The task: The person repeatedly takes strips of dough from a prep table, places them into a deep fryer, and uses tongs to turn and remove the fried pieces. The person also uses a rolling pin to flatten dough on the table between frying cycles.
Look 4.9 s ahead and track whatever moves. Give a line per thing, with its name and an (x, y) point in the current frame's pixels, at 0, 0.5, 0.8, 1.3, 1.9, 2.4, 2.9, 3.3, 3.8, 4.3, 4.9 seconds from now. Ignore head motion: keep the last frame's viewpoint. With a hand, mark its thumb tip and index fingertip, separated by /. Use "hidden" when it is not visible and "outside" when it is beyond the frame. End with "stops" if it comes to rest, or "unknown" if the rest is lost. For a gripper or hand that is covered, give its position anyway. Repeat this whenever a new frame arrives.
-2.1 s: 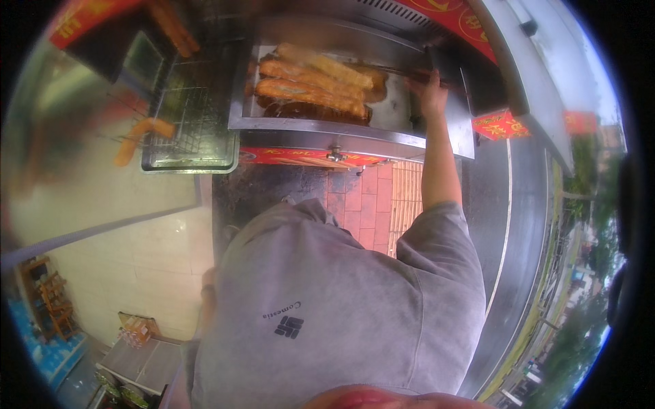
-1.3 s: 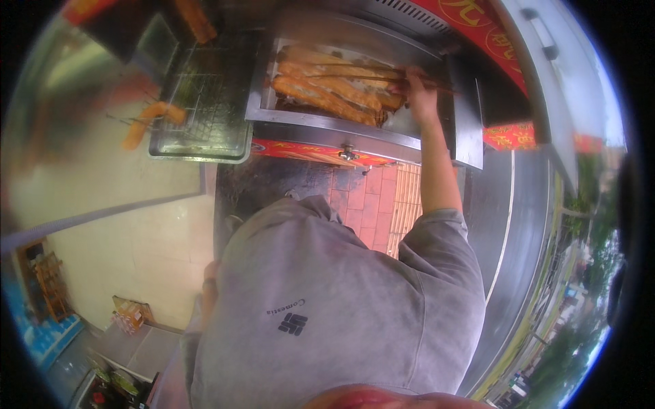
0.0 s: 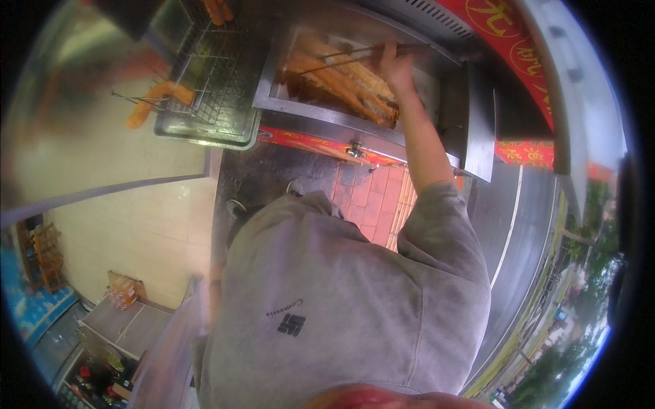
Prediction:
long wooden chopsticks: (358, 56) (406, 70) (405, 89) (393, 76) (403, 99) (391, 70) (372, 45) (389, 70) (404, 85) (420, 102) (412, 94)
golden fried dough stick: (338, 87) (336, 67) (323, 65) (321, 73) (315, 72) (334, 73) (325, 77) (325, 83) (344, 113) stops
golden fried dough stick: (353, 80) (347, 66) (330, 60) (334, 70) (328, 71) (347, 72) (340, 73) (351, 91) (353, 96) (361, 94) (353, 87)
pale fried dough stick: (363, 86) (363, 86) (363, 86) (363, 86) (363, 86) (363, 86) (363, 86) (360, 71) (363, 66) stops
left hand: (227, 262)/(225, 259) (216, 255)/(214, 252) (192, 248)/(189, 245) (183, 266)/(179, 264) (201, 255)/(201, 248) (199, 257)/(197, 256) (204, 270)/(202, 268) (207, 269)/(205, 266) (201, 251)/(201, 247) (208, 257)/(205, 252) (206, 253)/(203, 246)
right hand: (389, 39)/(378, 46) (447, 85)/(434, 78) (443, 109)/(429, 101) (437, 92)/(423, 83) (442, 92)/(425, 84) (426, 71)/(408, 68) (387, 41)/(392, 38) (435, 67)/(419, 66) (440, 76)/(427, 78) (457, 95)/(441, 96) (447, 92)/(432, 91)

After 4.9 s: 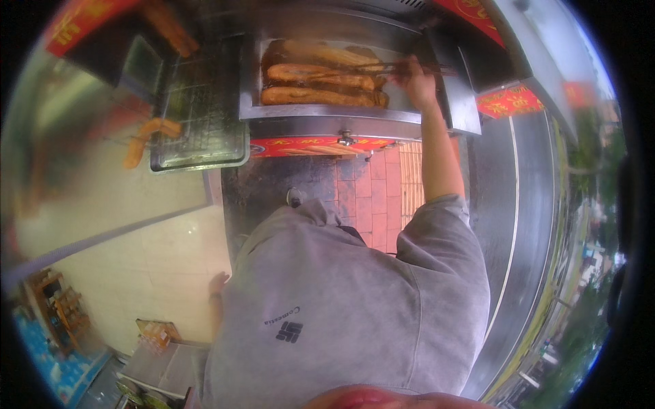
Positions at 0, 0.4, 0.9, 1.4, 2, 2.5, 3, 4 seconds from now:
long wooden chopsticks: (381, 70) (365, 65) (329, 74) (342, 62) (399, 72) outside (208, 31) outside
golden fried dough stick: (323, 98) (323, 98) (297, 95) (304, 84) (296, 59) (120, 64) (135, 66) (157, 38)
golden fried dough stick: (323, 77) (314, 82) (304, 85) (299, 71) (307, 47) (126, 57) (141, 51) (168, 30)
left hand: (230, 277)/(226, 271) (233, 281)/(227, 278) (235, 282)/(231, 279) (229, 283)/(226, 279) (201, 272)/(202, 268) (208, 289)/(208, 287) (215, 303)/(213, 300) (212, 296)/(209, 293)
right hand: (412, 57)/(398, 61) (399, 51)/(385, 55) (343, 50)/(337, 58) (391, 57)/(380, 56) (460, 101)/(444, 90) outside (272, 12)/(252, 16) outside

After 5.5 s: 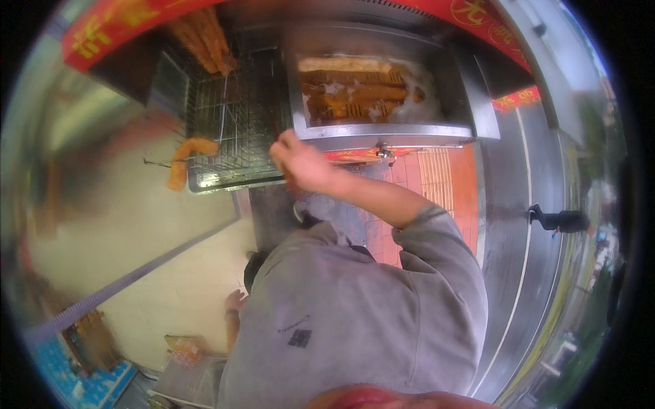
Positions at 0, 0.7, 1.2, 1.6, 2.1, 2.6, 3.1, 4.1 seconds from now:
long wooden chopsticks: (287, 133) (237, 191) hidden hidden hidden hidden hidden hidden
blue dough scraper: hidden (78, 80) (78, 80) (78, 80) (78, 80) (75, 85) (83, 61) (146, 53)
left hand: (246, 295)/(240, 293) (175, 299)/(181, 297) (168, 298)/(169, 298) (105, 261)/(111, 261) (79, 128)/(75, 125) (85, 112)/(85, 105) (88, 114)/(87, 105) (146, 91)/(150, 76)
right hand: (290, 168)/(282, 160) (184, 261)/(186, 256) (181, 177)/(185, 175) (140, 87)/(146, 71) (120, 75)/(123, 68) (79, 86)/(86, 83) (86, 64)/(93, 57) (148, 67)/(156, 60)

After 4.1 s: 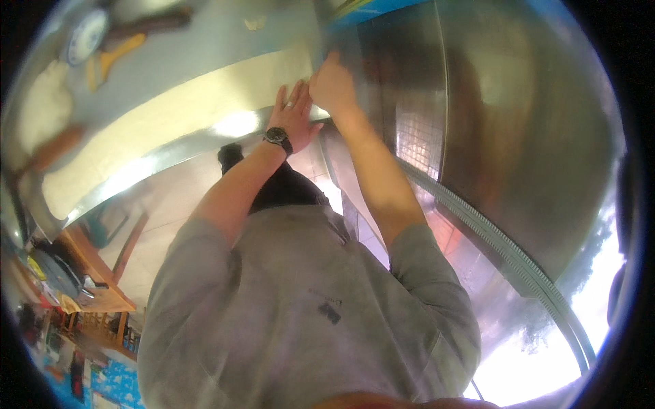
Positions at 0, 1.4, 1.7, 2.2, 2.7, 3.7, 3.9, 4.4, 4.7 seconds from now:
blue dough scraper: (330, 56) (271, 73) (257, 81) (193, 100) (162, 116) (103, 147) (100, 147) (99, 105) (99, 105)
left hand: (321, 119)/(315, 87) (128, 176)/(146, 175) (129, 177)/(148, 176) (110, 190)/(127, 188) (94, 201)/(115, 193) (94, 199)/(116, 189) (97, 195)/(119, 185) (132, 193)/(144, 193) (192, 181)/(193, 176)
right hand: (319, 76)/(333, 64) (268, 73)/(285, 51) (258, 80)/(273, 56) (201, 96)/(213, 72) (165, 115)/(174, 88) (104, 149)/(105, 119) (106, 148)/(108, 119) (116, 146)/(122, 140) (208, 116)/(210, 115)

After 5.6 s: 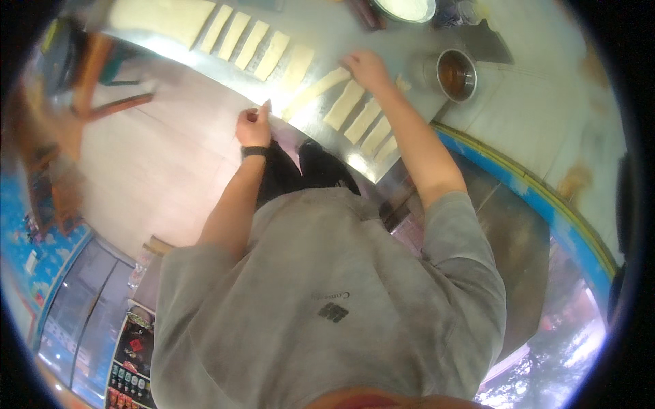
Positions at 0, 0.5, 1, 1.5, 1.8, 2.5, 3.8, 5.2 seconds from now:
cut dough strip: (316, 92) (306, 75) (319, 86) (317, 103) (301, 159) (271, 321) (417, 347) (436, 294)
cut dough strip: (297, 67) (297, 67) (319, 90) (318, 105) (299, 161) (270, 318) (416, 349) (435, 296)
left hand: (273, 104)/(264, 111) (288, 96)/(277, 92) (306, 106)/(305, 93) (289, 108)/(280, 105) (221, 121)/(218, 113) (269, 288)/(270, 284) (386, 324)/(385, 321) (419, 290)/(418, 286)
right hand: (342, 60)/(346, 62) (328, 57)/(336, 53) (336, 69)/(336, 67) (359, 88)/(368, 85) (415, 184)/(424, 177) (282, 327)/(283, 326) (450, 355)/(452, 353) (457, 288)/(458, 286)

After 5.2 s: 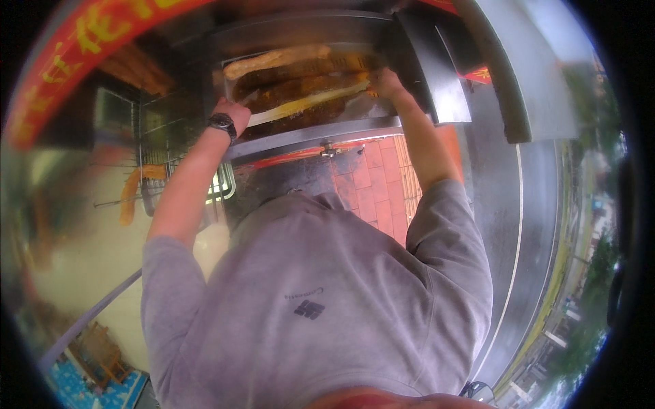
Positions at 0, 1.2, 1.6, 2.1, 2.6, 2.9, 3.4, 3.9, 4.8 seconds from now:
long wooden chopsticks: hidden hidden hidden hidden (204, 185) (220, 173) (328, 96) (271, 82) (372, 65)
pale fried dough stick: (276, 59) (276, 59) (276, 59) (276, 59) (276, 59) (276, 59) (276, 59) (268, 62) (252, 48)
cut dough strip: (309, 101) (310, 99) (313, 99) (316, 102) (271, 128) stops
left hand: (237, 119)/(238, 121) (237, 120)/(238, 122) (237, 122)/(240, 122) (243, 119)/(243, 119) (219, 221)/(227, 217) (184, 270)/(189, 274) (200, 272)/(200, 270) (215, 265)/(212, 263) (191, 257)/(192, 258)
right hand: (378, 78)/(378, 77) (389, 72)/(390, 72) (387, 71)/(388, 71) (387, 76)/(389, 74) (231, 223)/(225, 219) (224, 190)/(213, 183) (313, 91)/(307, 101) (265, 81)/(263, 77) (433, 85)/(405, 72)

